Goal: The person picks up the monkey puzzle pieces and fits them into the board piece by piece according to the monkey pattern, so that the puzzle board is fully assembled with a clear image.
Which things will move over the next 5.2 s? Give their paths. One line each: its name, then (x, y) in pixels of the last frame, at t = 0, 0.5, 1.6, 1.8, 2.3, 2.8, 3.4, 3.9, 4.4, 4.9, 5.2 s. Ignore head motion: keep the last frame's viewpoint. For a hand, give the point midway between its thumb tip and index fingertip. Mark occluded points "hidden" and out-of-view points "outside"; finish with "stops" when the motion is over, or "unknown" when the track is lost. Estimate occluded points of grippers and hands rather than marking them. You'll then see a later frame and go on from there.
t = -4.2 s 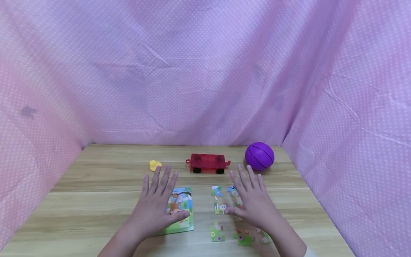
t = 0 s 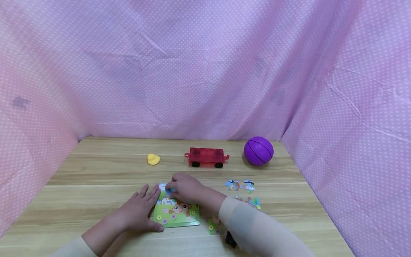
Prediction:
puzzle piece with monkey tail and branch: (232, 185) (232, 185) (232, 185) (232, 185) (231, 185) (219, 184) (183, 191) (178, 192) stops
right hand: (164, 196) (166, 191) (172, 189) (188, 186) (227, 186) (215, 188) (183, 197) (173, 198) (170, 197) stops

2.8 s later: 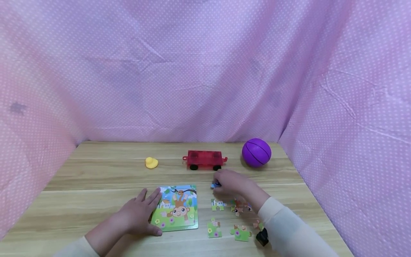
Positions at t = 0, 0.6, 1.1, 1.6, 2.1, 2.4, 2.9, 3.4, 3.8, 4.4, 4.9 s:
puzzle piece with monkey tail and branch: (217, 186) (181, 193) (176, 194) (175, 194) (174, 194) (174, 194) (174, 194) (175, 193) (176, 193) stops
right hand: (214, 190) (181, 200) (171, 201) (168, 200) (167, 198) (167, 199) (167, 199) (169, 198) (172, 199) (177, 200) (181, 201)

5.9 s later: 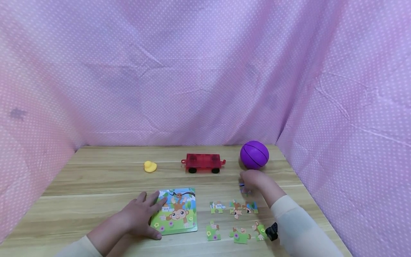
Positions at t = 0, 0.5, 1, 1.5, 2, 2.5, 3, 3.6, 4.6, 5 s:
puzzle piece with sky and dark branch: (245, 188) (234, 185) (208, 186) (189, 194) (186, 196) stops
right hand: (242, 190) (231, 185) (206, 184) (186, 192) (181, 201) stops

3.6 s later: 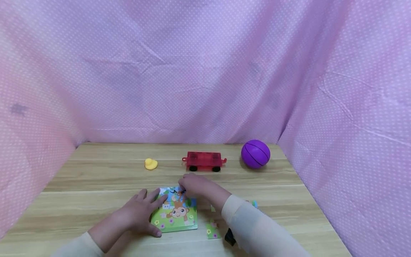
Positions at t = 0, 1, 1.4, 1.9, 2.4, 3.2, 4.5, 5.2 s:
puzzle piece with house and fence: (214, 207) (214, 207) (214, 207) (214, 207) (214, 207) (216, 205) (178, 204) (165, 208)
right hand: (181, 197) (182, 196) (182, 198) (182, 198) (184, 201) (212, 206) (177, 206) (164, 210)

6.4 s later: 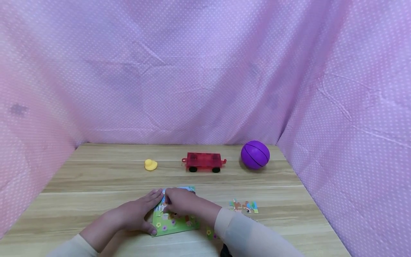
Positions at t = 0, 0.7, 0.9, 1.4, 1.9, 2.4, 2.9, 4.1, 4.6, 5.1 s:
green puzzle piece with yellow and pink flowers: (211, 233) (211, 233) (211, 233) (211, 233) (211, 233) (211, 233) (212, 230) (189, 217) (171, 221) (164, 221)
left hand: (158, 215) (159, 217) (156, 224) (156, 225) (158, 222) (159, 218) stops
right hand: (162, 211) (165, 208) (166, 209) (168, 208) (169, 209) (174, 216) (204, 233) (188, 214) (171, 217) (162, 220)

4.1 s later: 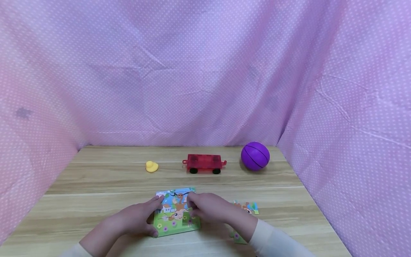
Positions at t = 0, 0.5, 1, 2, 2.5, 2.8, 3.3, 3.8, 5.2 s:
green puzzle piece with yellow and pink flowers: (189, 218) (172, 221) (165, 222) stops
right hand: (188, 215) (172, 217) (163, 220) (158, 222) (165, 222) (168, 218) stops

